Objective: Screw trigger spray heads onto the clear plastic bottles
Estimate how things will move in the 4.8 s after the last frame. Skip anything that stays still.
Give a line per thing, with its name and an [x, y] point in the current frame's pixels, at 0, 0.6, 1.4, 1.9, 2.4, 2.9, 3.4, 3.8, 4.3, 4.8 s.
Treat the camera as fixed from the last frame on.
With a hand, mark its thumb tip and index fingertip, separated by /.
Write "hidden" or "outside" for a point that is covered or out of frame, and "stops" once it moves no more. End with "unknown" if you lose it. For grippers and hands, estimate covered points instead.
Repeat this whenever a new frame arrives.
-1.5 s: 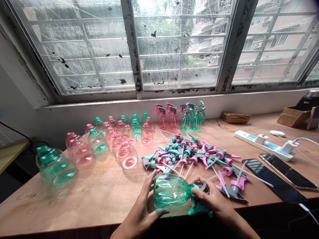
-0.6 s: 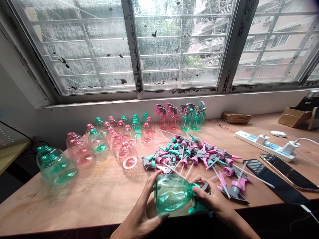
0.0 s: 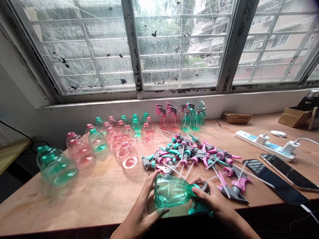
left hand: [165, 208]/[157, 171] [164, 203]/[155, 170] [161, 200]/[156, 170] [168, 209]/[157, 169] [165, 202]/[155, 168] [168, 214]/[154, 170] [162, 203]/[153, 170] [157, 198]/[155, 172] [165, 208]/[155, 171] [166, 205]/[157, 169]
right hand: [192, 188]/[192, 188] [191, 198]/[190, 185] [191, 192]/[191, 191] stops

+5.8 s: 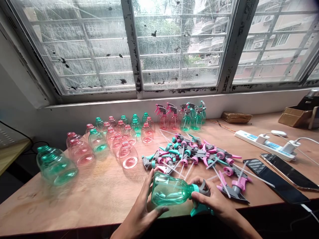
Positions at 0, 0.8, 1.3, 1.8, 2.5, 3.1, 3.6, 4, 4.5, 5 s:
left hand: [165, 206]/[154, 169] [167, 206]/[156, 169] [166, 208]/[156, 171] [165, 206]/[155, 169] [164, 205]/[155, 171] [162, 200]/[155, 170] [165, 212]/[152, 169] [165, 208]/[155, 171] [166, 202]/[157, 170] [166, 210]/[153, 169]

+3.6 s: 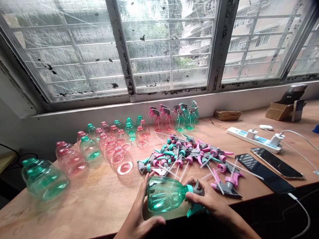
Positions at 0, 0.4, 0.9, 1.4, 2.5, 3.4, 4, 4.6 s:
left hand: [162, 217]/[148, 174] [162, 213]/[151, 175] [163, 207]/[153, 174] [164, 214]/[149, 173] [167, 221]/[151, 172] [165, 219]/[151, 174] [164, 213]/[150, 173] [163, 206]/[150, 172]

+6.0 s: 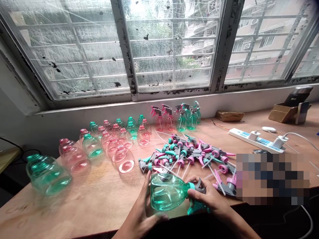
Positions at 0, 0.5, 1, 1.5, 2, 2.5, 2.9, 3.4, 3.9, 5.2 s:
left hand: [165, 213]/[149, 171] [160, 203]/[151, 172] [160, 200]/[152, 171] [162, 205]/[152, 172] [162, 206]/[150, 171] [161, 204]/[150, 172] [162, 206]/[151, 172] [160, 204]/[152, 172] [159, 201]/[150, 172] [159, 213]/[151, 175]

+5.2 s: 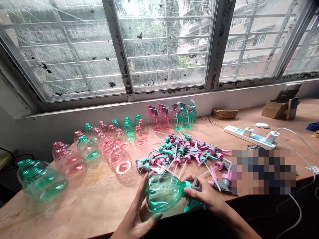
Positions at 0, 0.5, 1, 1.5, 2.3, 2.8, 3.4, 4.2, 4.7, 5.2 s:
left hand: [156, 213]/[148, 176] [157, 203]/[150, 173] [161, 207]/[150, 172] [156, 203]/[148, 173] [158, 211]/[148, 173] [160, 210]/[146, 173] [158, 202]/[148, 173] [157, 204]/[145, 171] [160, 212]/[148, 174] [156, 199]/[149, 172]

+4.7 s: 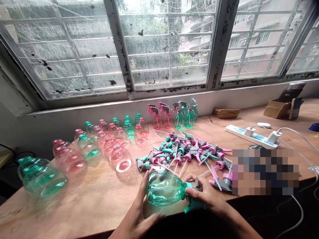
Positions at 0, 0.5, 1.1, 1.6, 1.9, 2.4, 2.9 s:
clear green plastic bottle: [164, 188] [164, 188] [164, 190] [163, 195] stops
left hand: [160, 210]/[148, 172] [156, 198]/[149, 171] [157, 202]/[149, 172] [159, 212]/[148, 173] [157, 208]/[149, 173] [161, 208]/[152, 172] [155, 209]/[148, 172]
right hand: [184, 189]/[186, 187] [184, 190]/[186, 188] [185, 188]/[186, 193] [182, 207]/[182, 189] [182, 212]/[184, 192] [183, 195]/[184, 193] [184, 197]/[183, 191]

